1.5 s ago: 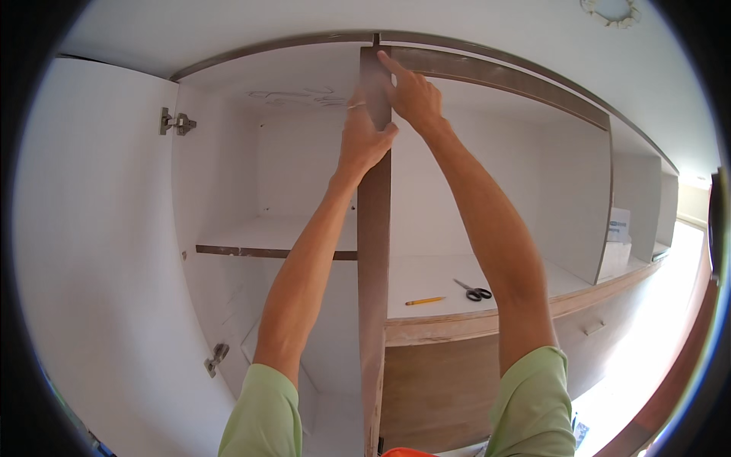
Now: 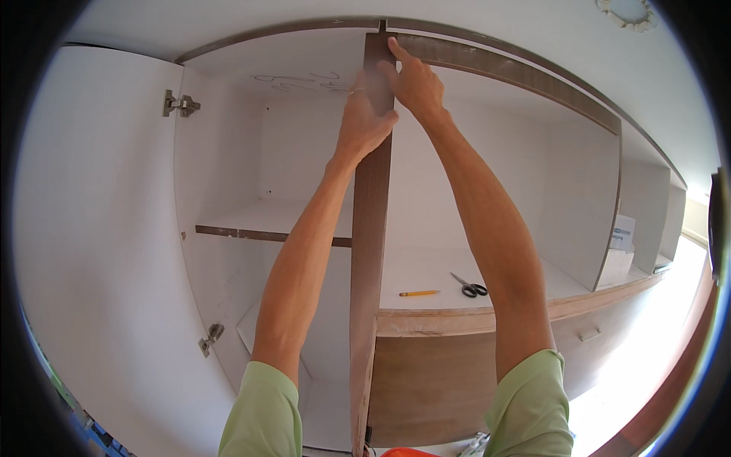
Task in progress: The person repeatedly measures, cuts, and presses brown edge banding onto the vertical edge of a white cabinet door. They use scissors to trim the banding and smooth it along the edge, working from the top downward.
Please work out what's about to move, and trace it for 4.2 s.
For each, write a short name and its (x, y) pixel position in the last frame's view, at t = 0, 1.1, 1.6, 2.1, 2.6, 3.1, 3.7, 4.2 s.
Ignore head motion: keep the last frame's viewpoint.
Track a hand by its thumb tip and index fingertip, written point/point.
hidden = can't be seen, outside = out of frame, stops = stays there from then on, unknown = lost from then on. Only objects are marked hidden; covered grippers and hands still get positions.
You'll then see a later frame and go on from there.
brown edge banding strip: (370, 211) (370, 213) (371, 216) (376, 257) (356, 400) (363, 427) (334, 446) outside
black-handled scissors: (468, 287) (468, 287) (468, 287) (467, 286) (466, 285) (470, 282) (511, 276) outside
left hand: (396, 115)/(361, 75) (403, 113)/(363, 75) (398, 115)/(360, 75) (361, 183)/(349, 162) (361, 365)/(367, 347) (371, 394)/(382, 390) (350, 418)/(361, 415) (359, 451)/(365, 454)
right hand: (379, 65)/(392, 39) (383, 69)/(404, 63) (384, 70)/(399, 76) (390, 179)/(386, 179) (474, 287)/(487, 283) (471, 283)/(486, 281) (512, 282)/(505, 286) outside

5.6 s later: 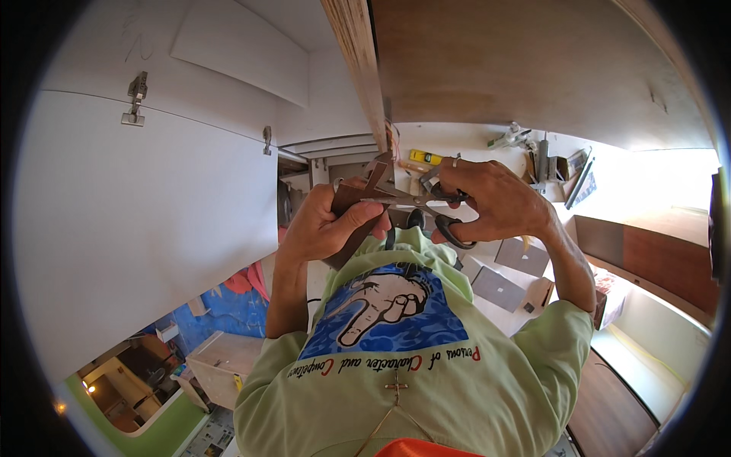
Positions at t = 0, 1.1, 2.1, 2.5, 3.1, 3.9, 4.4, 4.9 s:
brown edge banding strip: (352, 236) (353, 233) (359, 228) (358, 233) (363, 241) (377, 261) (361, 255) (373, 242)
black-handled scissors: (423, 202) (420, 200) (417, 197) (414, 199) (417, 206) (466, 207) (443, 179) (429, 177)
left hand: (379, 208)/(381, 222) (379, 208)/(389, 209) (383, 203)/(394, 201) (383, 208)/(393, 205) (388, 215)/(397, 215) (392, 247)/(401, 249) (376, 237)/(389, 235) (381, 213)/(384, 219)
right hand: (446, 233)/(460, 198) (447, 227)/(462, 198) (436, 220)/(455, 190) (435, 226)/(453, 197) (436, 233)/(451, 203) (491, 253)/(495, 202) (447, 205)/(449, 171) (395, 210)/(408, 174)

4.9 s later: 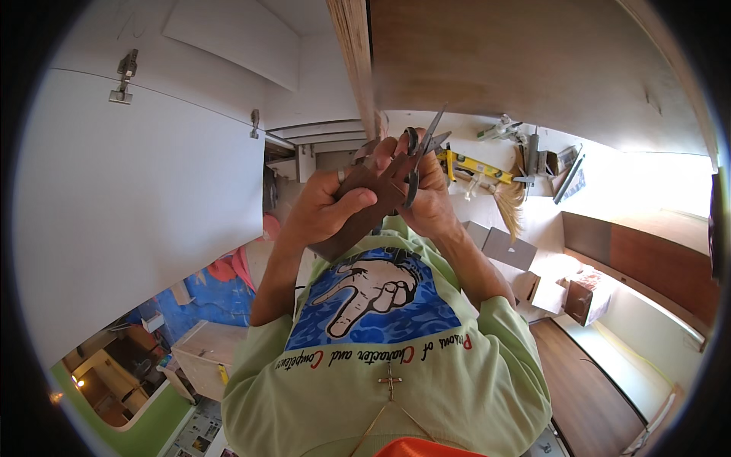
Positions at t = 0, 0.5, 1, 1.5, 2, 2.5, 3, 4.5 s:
brown edge banding strip: (359, 222) (285, 192) (294, 205) (331, 221) (350, 231) (350, 235) (344, 206) (347, 190)
black-handled scissors: (419, 154) (374, 176) (407, 199) (434, 214) (425, 231) (420, 238) (426, 217) (390, 199)
left hand: (367, 191)/(371, 198) (236, 154)/(285, 182) (292, 159)/(283, 180) (337, 176)/(338, 178) (363, 199)/(365, 195) (364, 203)/(363, 200) (347, 166)/(345, 167) (334, 158)/(329, 153)
right hand: (382, 187)/(397, 151) (346, 192)/(368, 159) (422, 243)/(436, 204) (450, 248)/(460, 228) (434, 266)/(449, 242) (431, 275)/(448, 253) (433, 250)/(435, 230) (379, 237)/(386, 206)

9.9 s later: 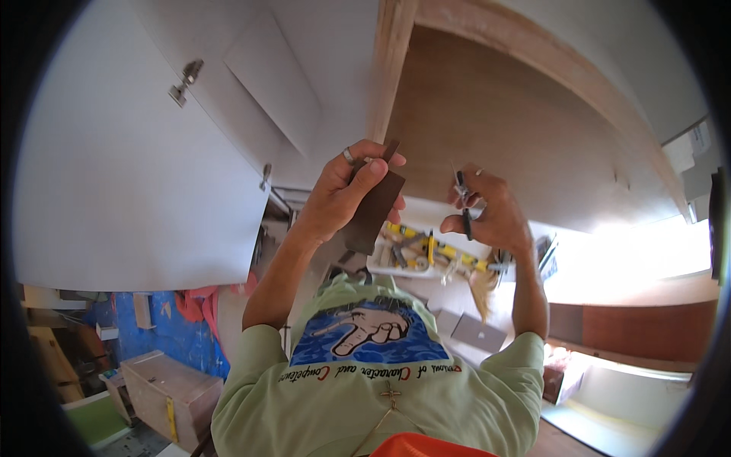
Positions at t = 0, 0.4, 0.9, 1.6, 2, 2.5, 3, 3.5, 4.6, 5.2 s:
brown edge banding strip: (373, 211) (387, 270) (394, 289) (402, 273) (398, 262) (393, 252) (393, 251) (389, 243) outside outside
black-handled scissors: (463, 198) (449, 261) (439, 276) (439, 261) (436, 255) (434, 247) (431, 244) (462, 232) hidden hidden
left hand: (385, 161)/(398, 164) (399, 239)/(409, 237) (408, 270)/(410, 269) (411, 255)/(412, 255) (408, 244)/(409, 245) (402, 234)/(404, 237) (402, 234)/(405, 237) (398, 222)/(402, 226) unknown
right hand: (435, 228)/(457, 198) (438, 296)/(461, 271) (437, 307)/(462, 291) (453, 283)/(467, 276) (455, 277)/(462, 269) (452, 266)/(463, 260) (445, 262)/(462, 255) (451, 240)/(465, 235) unknown

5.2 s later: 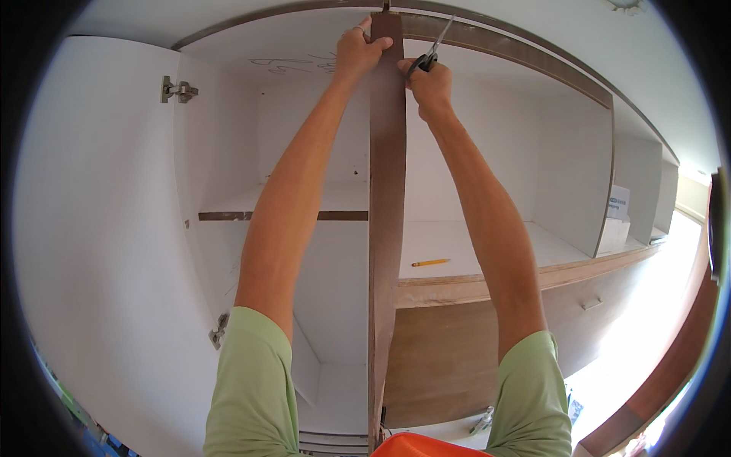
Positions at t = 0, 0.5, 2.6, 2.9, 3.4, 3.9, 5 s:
brown edge banding strip: (387, 194) (385, 192) (376, 194) (371, 193) (356, 197) (343, 196) (360, 190)
black-handled scissors: (431, 55) (420, 40) (502, 243) (510, 245) (512, 248) (530, 243) (530, 243)
left hand: (391, 42)/(366, 22) (382, 35)/(366, 24) (390, 33)/(362, 23) (382, 27)/(363, 17) (375, 26)/(356, 14) (373, 25)/(344, 13) (379, 26)/(355, 17)
right hand: (404, 63)/(403, 63) (402, 57)/(406, 61) (497, 263)/(517, 260) (512, 264)/(526, 255) (506, 255)/(514, 259) (506, 230)/(512, 230) (386, 46)/(402, 21)

